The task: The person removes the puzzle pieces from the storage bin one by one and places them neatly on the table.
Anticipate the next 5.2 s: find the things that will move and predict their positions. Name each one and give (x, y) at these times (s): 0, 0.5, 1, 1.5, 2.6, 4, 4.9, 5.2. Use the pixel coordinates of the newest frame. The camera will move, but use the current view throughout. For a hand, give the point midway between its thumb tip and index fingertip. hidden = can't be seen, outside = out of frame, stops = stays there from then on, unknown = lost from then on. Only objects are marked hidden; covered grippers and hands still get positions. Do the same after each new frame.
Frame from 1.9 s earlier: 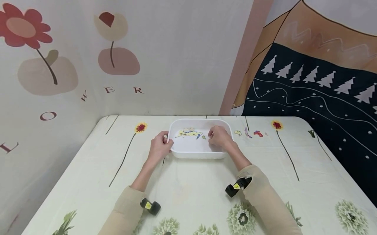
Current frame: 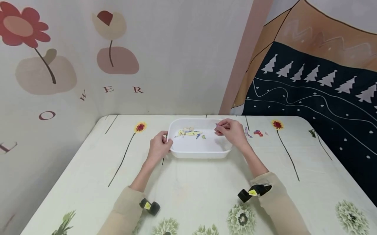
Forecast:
small purple-pink puzzle piece: (217, 125) (233, 123) (247, 122) (264, 124) (274, 133) hidden (273, 134) (273, 134)
right hand: (213, 127) (229, 125) (243, 126) (261, 127) (275, 136) (245, 126) (217, 130) (208, 131)

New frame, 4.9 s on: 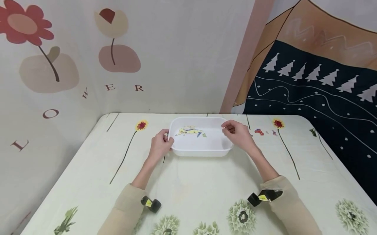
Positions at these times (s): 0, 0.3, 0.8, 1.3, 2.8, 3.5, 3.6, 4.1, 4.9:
small green puzzle piece: (204, 135) (204, 135) (204, 135) (205, 136) (222, 128) (242, 121) (246, 121) (271, 123) (280, 132)
right hand: (218, 129) (209, 130) (201, 133) (200, 135) (216, 127) (239, 121) (243, 122) (267, 123) (279, 132)

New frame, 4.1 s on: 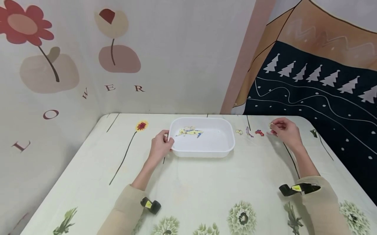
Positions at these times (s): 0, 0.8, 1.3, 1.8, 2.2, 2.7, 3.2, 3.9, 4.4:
small green puzzle piece: (272, 124) (281, 133) stops
right hand: (268, 124) (279, 133) (281, 135) (284, 132) (276, 124) (254, 118) (230, 117) (201, 128) (192, 132)

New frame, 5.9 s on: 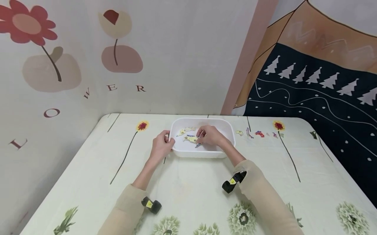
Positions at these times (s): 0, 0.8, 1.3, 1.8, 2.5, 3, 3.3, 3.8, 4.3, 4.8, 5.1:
large yellow and blue puzzle piece: (194, 140) (204, 124) (217, 122) (234, 125) (246, 142) (244, 149) stops
right hand: (192, 140) (201, 126) (215, 124) (233, 127) (245, 143) (242, 150) (242, 151) (245, 146) (242, 136) (229, 130) (217, 129)

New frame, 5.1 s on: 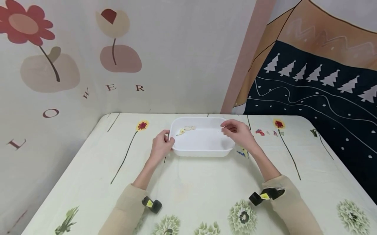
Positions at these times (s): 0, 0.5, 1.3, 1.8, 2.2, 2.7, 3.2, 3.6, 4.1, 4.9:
small tan puzzle piece: (193, 128) (193, 128) (193, 128) (193, 130) (193, 132) (192, 135) (194, 134) (199, 131) (213, 129) (239, 131)
right hand: (217, 128) (203, 127) (190, 128) (189, 133) (189, 135) (187, 136) (189, 135) (195, 133) (209, 131) (236, 132)

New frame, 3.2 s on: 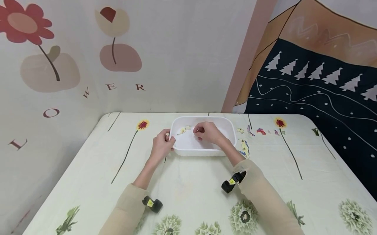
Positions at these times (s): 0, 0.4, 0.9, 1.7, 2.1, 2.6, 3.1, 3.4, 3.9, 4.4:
small tan puzzle piece: (194, 133) (199, 130) (213, 128) (240, 130) (252, 136) (255, 144) stops
right hand: (189, 134) (196, 133) (210, 130) (237, 132) (250, 137) (252, 145) (252, 146) (253, 143) (246, 136) (230, 131)

